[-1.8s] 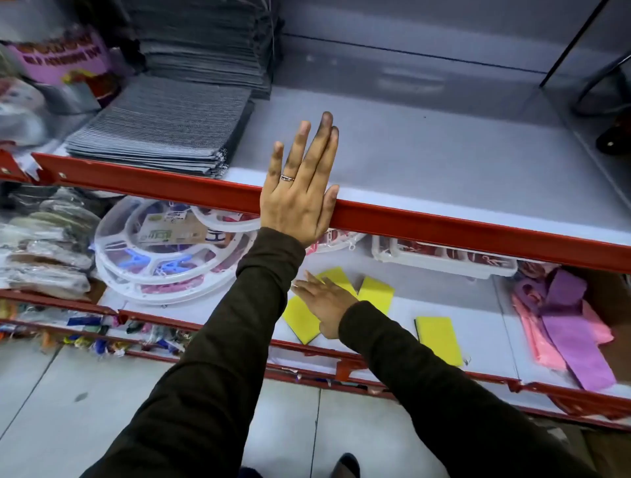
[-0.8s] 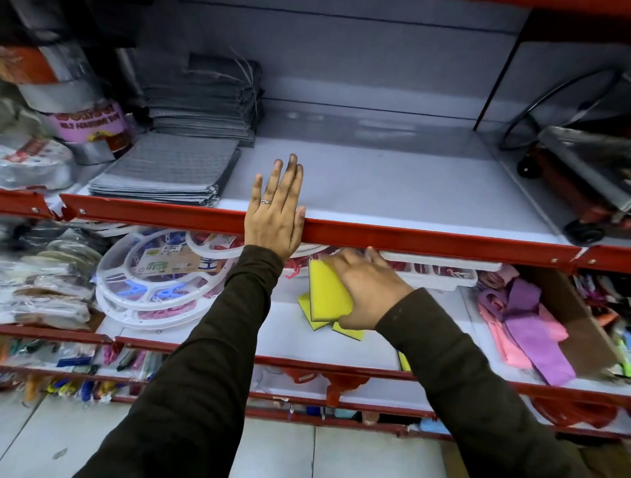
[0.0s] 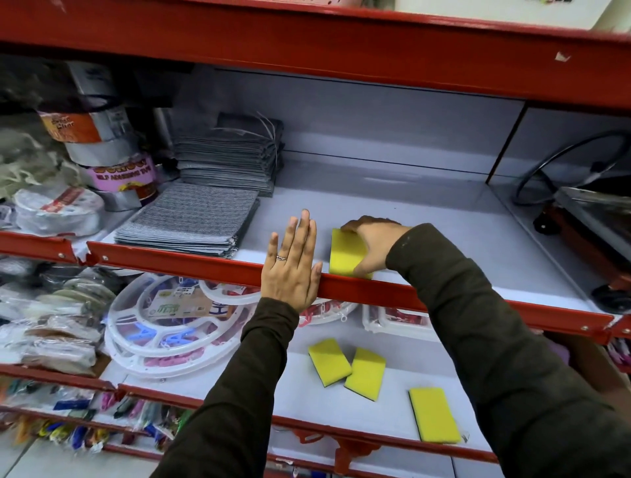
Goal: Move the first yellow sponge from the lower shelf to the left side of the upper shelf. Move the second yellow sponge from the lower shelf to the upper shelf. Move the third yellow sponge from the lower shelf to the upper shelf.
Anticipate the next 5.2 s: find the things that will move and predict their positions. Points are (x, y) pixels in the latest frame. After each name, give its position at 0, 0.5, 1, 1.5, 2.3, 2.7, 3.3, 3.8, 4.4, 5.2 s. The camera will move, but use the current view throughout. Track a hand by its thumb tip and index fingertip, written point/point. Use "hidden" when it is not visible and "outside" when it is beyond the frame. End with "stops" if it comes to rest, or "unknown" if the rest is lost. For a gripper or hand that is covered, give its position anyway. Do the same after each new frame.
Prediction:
yellow sponge: (366, 374) (366, 374) (366, 374) (362, 376) (408, 368) (415, 319) (400, 260) stops
yellow sponge: (330, 362) (330, 362) (330, 362) (330, 362) (383, 408) (402, 414) (402, 414) (402, 414) (402, 414) (390, 392)
right hand: (353, 274)/(344, 226) (377, 301)/(361, 253) (376, 393)/(374, 347) (367, 405)/(367, 356) (416, 395)/(403, 335) (431, 354)/(401, 275) (411, 281)/(389, 235) (429, 301)/(405, 245) (413, 416)/(386, 367) (396, 423)/(381, 360)

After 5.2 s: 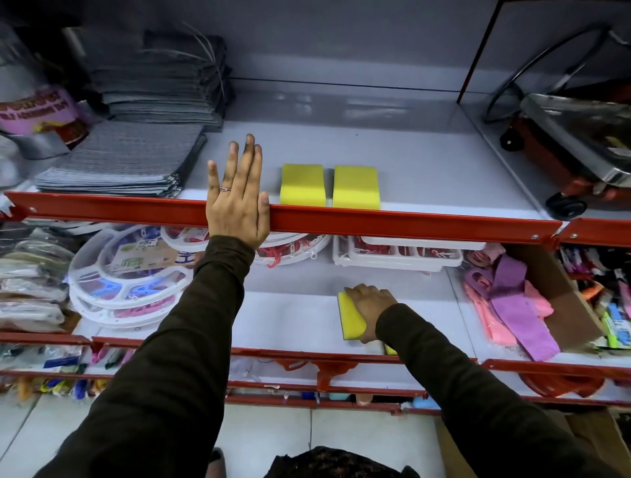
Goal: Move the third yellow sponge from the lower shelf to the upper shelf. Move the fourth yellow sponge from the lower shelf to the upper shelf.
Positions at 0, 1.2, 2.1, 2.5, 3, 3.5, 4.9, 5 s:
yellow sponge: (353, 315) (411, 187) stops
yellow sponge: (390, 348) (390, 348) (390, 348) (399, 332) (403, 319) (432, 303) (471, 201) (474, 192)
left hand: (261, 187)/(249, 143) (259, 186)/(242, 142) (261, 187)/(244, 142) (260, 186)/(245, 142) (261, 187)/(246, 142) (260, 189)/(245, 143) (265, 193)/(257, 150) (283, 195)/(282, 159)
right hand: (361, 342)/(348, 289) (409, 210)/(405, 158) (398, 329)/(382, 300) (407, 354)/(389, 308) (402, 347)/(393, 293) (430, 329)/(412, 256) (412, 201)/(407, 159) (384, 208)/(382, 169)

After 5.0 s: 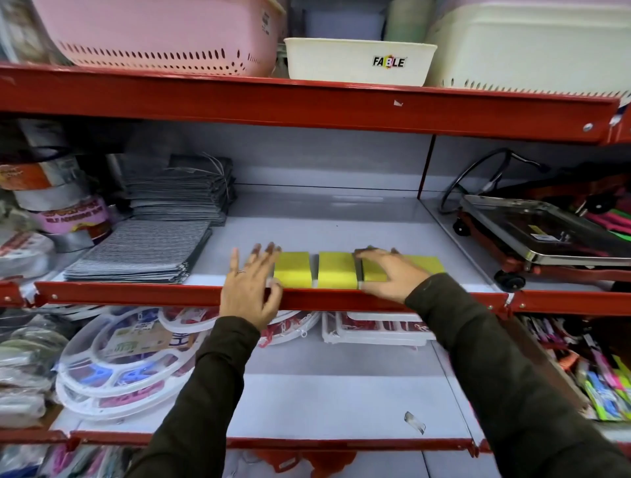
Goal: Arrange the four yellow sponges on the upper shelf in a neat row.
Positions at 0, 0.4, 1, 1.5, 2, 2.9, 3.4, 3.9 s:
yellow sponge: (337, 270) (323, 270) stops
yellow sponge: (378, 270) (378, 270) (378, 270) (378, 270) (384, 272) (360, 273) stops
yellow sponge: (425, 269) (425, 269) (425, 269) (425, 269) (431, 273) (402, 274) stops
left hand: (275, 278)/(275, 248) (308, 309)/(295, 271) (298, 307)/(288, 283) (306, 315)/(294, 275) (399, 313)/(385, 257) (395, 326)/(375, 275) (394, 328)/(375, 274) (362, 322)/(337, 263)
right hand: (359, 286)/(356, 255) (321, 307)/(318, 277) (320, 317)/(316, 281) (316, 317)/(317, 278) (404, 299)/(409, 265) (390, 319)/(389, 281) (392, 320)/(388, 285) (371, 308)/(367, 274)

